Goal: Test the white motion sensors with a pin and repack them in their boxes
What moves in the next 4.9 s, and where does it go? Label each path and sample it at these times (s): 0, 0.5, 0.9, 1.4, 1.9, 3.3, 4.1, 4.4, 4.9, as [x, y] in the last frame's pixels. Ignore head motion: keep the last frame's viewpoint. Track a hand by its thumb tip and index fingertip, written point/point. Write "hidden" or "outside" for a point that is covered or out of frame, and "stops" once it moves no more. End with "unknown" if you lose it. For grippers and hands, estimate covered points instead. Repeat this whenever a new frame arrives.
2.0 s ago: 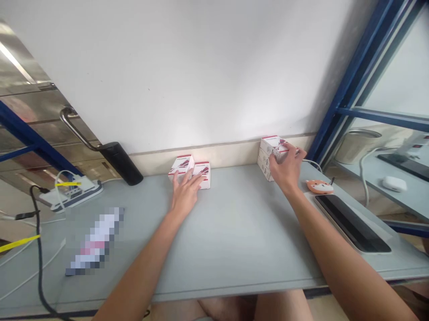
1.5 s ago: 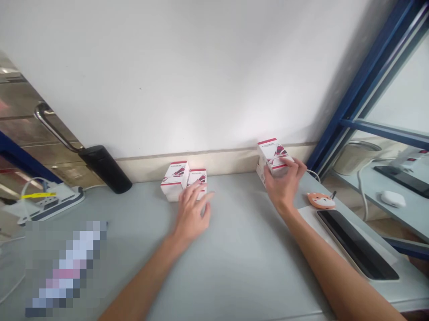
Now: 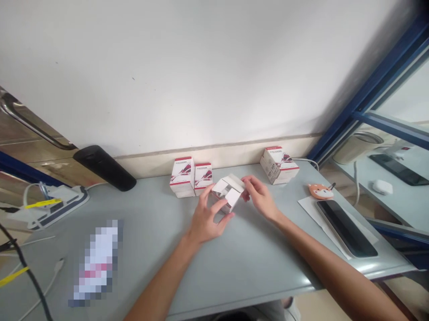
left hand: [229, 211]/[228, 200] [229, 209]/[220, 188] [233, 210]/[222, 188] [226, 204]/[231, 190] [225, 203]/[237, 189] [219, 199]/[229, 190] [220, 203]/[228, 192] [219, 200]/[221, 188] [220, 202]/[220, 193]
right hand: [245, 179]/[241, 185] [246, 198]/[229, 187] [251, 209]/[245, 201] [237, 195]/[234, 194] [237, 194]/[232, 190] [236, 201]/[232, 199] [249, 186]/[242, 187] [241, 192]/[236, 194] [242, 192]/[237, 193]

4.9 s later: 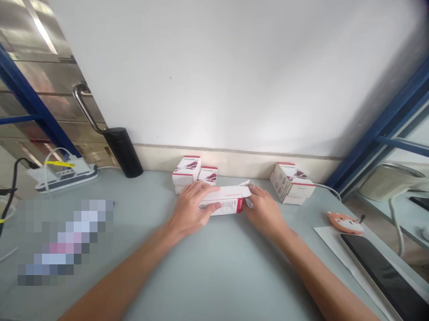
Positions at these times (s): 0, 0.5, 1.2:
white and red sensor box: [222, 200] [217, 198] [219, 190]
left hand: [218, 200]/[220, 191] [214, 199]/[209, 190] [213, 197]/[211, 189]
right hand: [245, 201]/[239, 202] [239, 201]/[234, 203] [252, 182]/[249, 186]

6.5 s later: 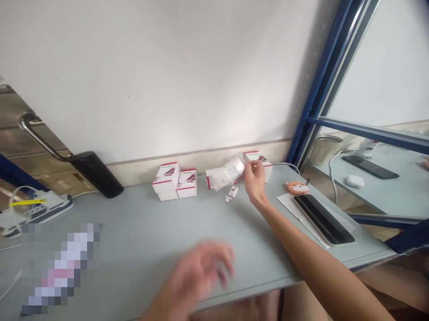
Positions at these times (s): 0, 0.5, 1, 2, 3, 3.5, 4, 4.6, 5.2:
white motion sensor: [233, 170] [215, 189] [219, 198] [221, 201] [213, 195] [222, 202] [230, 205] [226, 207] [221, 208]
clear plastic bag: [232, 172] [217, 187] [222, 192] [221, 163] [201, 183] stops
right hand: [246, 162]/[247, 166] [226, 171]/[226, 178] [228, 167]/[230, 177] [223, 177]/[221, 160] [223, 175]/[219, 177] [251, 153]/[248, 162] [287, 143]/[280, 152] [301, 136]/[301, 149] [283, 141]/[280, 151]

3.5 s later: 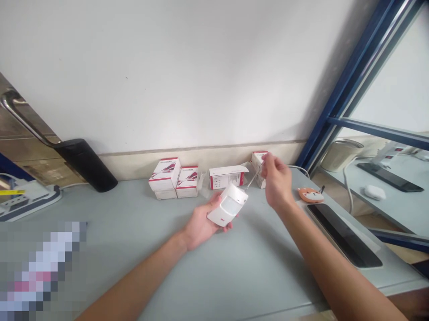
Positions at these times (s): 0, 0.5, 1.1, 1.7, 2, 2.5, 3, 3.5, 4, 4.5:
white motion sensor: [228, 206] [238, 211] [233, 213] [227, 213] [221, 210] [213, 205] [215, 201] [214, 204] [208, 201] [186, 183]
left hand: [221, 195]/[230, 193] [230, 198]/[244, 208] [228, 200]/[242, 216] [219, 202]/[235, 211] [213, 200]/[227, 211] [207, 195]/[221, 205] [208, 193]/[223, 199] [207, 194]/[222, 203] [203, 192]/[216, 202] [177, 181]/[192, 182]
right hand: [267, 152]/[260, 162] [307, 144]/[298, 154] [328, 136]/[326, 152] [305, 141]/[300, 152] [276, 146]/[271, 159] [237, 176]/[240, 187] [232, 181]/[236, 185] [237, 188]/[236, 193] [230, 179]/[224, 184] [207, 197]/[203, 195]

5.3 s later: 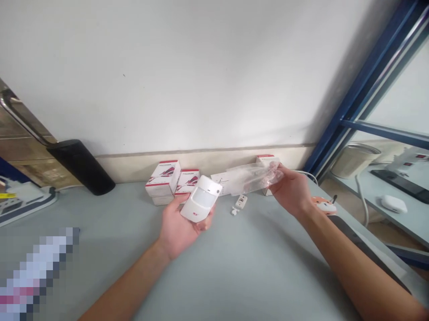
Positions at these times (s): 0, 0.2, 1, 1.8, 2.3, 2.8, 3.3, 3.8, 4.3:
white motion sensor: [201, 200] [210, 208] [213, 209] [217, 216] [211, 205] [221, 203] [218, 202] stops
clear plastic bag: [249, 179] [258, 182] [247, 187] [250, 190] [220, 178] [220, 188] [219, 192] [215, 199] [216, 199]
left hand: [193, 194]/[209, 196] [202, 200]/[215, 207] [205, 203]/[219, 210] [210, 206]/[223, 220] [204, 199]/[219, 203] [213, 210]/[214, 194] [223, 219]/[215, 194] [221, 217]/[216, 193] [225, 233]/[220, 203]
right hand: [274, 167]/[270, 166] [278, 166]/[272, 166] [265, 171]/[259, 170] [266, 172]/[264, 170] [245, 180]/[228, 190] [224, 208]/[227, 200] [221, 215]/[223, 200] [218, 221]/[221, 208] [218, 222]/[221, 210]

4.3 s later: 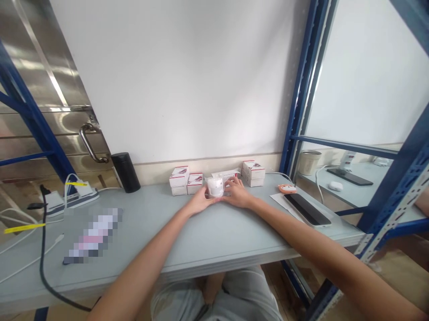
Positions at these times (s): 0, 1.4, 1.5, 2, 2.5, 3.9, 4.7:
clear plastic bag: [215, 185] [210, 187] [212, 186] [215, 182] [214, 187] [219, 184] [210, 192]
left hand: [221, 200]/[218, 187] [204, 178]/[205, 178] [207, 179]/[204, 176] [212, 190]/[209, 178] [209, 183]/[206, 183] [207, 181]/[214, 190] [203, 183]/[209, 187]
right hand: [217, 200]/[219, 196] [216, 191]/[217, 186] [218, 188]/[219, 184] [225, 178]/[224, 177] [220, 186]/[224, 190] [229, 177]/[231, 182] [223, 192]/[219, 192]

